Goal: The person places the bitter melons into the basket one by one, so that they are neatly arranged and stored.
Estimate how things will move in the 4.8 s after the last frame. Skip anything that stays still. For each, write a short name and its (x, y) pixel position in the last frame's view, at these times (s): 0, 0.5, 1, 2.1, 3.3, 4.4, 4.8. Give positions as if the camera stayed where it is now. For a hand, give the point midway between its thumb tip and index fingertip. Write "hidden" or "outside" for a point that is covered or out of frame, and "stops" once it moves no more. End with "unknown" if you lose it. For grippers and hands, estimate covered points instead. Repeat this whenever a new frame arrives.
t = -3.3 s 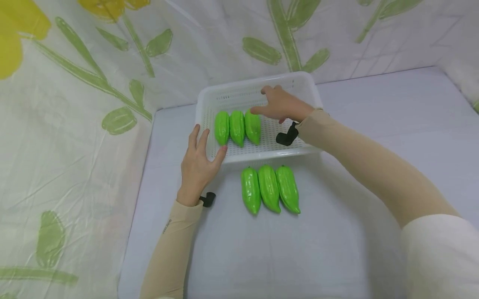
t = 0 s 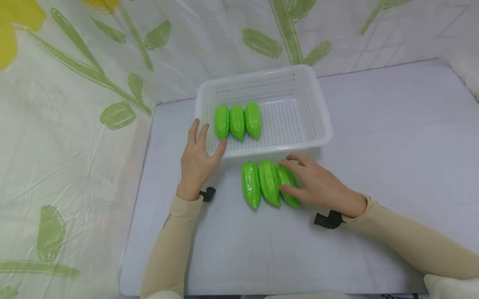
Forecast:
green bitter melon: (288, 183) (288, 183) (289, 183) (288, 164) (272, 107) (265, 107) (267, 114)
right hand: (277, 177) (275, 176) (277, 175) (275, 156) (261, 98) (254, 102) (257, 107)

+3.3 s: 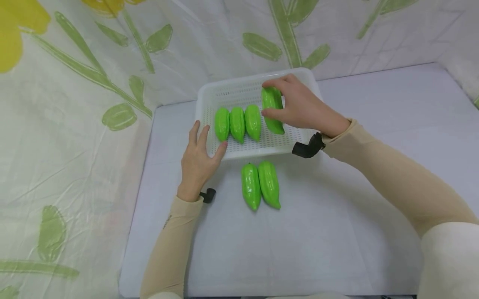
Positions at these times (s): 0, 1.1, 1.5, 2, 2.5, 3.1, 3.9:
green bitter melon: (272, 109) (265, 109) (267, 116) (267, 119) stops
right hand: (261, 100) (255, 104) (257, 109) (256, 112) (256, 110) (256, 109) (256, 98)

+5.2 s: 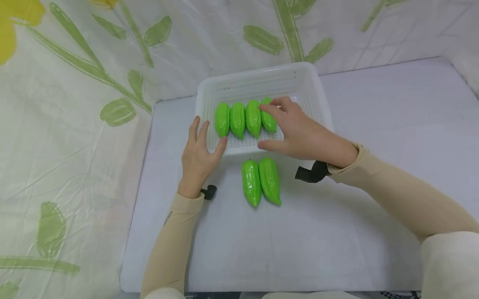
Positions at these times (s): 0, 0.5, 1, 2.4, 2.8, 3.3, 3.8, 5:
green bitter melon: (269, 181) (269, 181) (269, 181) (269, 180) (269, 180) (270, 180) (275, 172) (281, 104)
right hand: (258, 127) (258, 146) (257, 173) (258, 178) (259, 178) (260, 181) (264, 174) (271, 96)

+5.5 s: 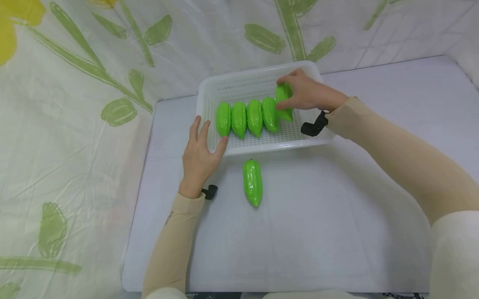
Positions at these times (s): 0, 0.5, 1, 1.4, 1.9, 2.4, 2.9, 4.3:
green bitter melon: (284, 101) (284, 108) (285, 113) stops
right hand: (274, 94) (273, 102) (274, 107) (273, 107) (273, 106) (273, 104) (274, 101) (267, 120)

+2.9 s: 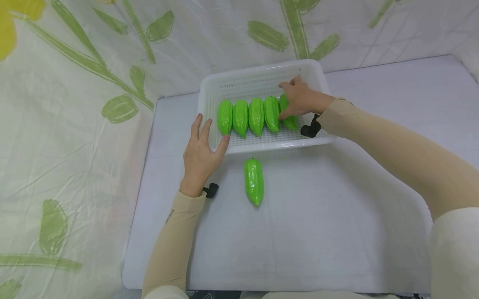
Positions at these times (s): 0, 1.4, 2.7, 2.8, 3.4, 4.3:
right hand: (276, 99) (269, 119) (252, 181) (250, 182) (240, 178) (241, 178)

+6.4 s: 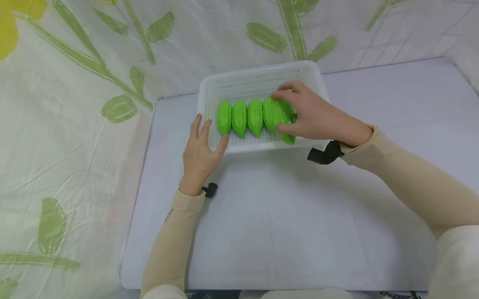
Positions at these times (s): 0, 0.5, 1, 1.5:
green bitter melon: (283, 116) (292, 101) (294, 100) (296, 105)
right hand: (271, 112) (280, 95) (284, 94) (286, 98)

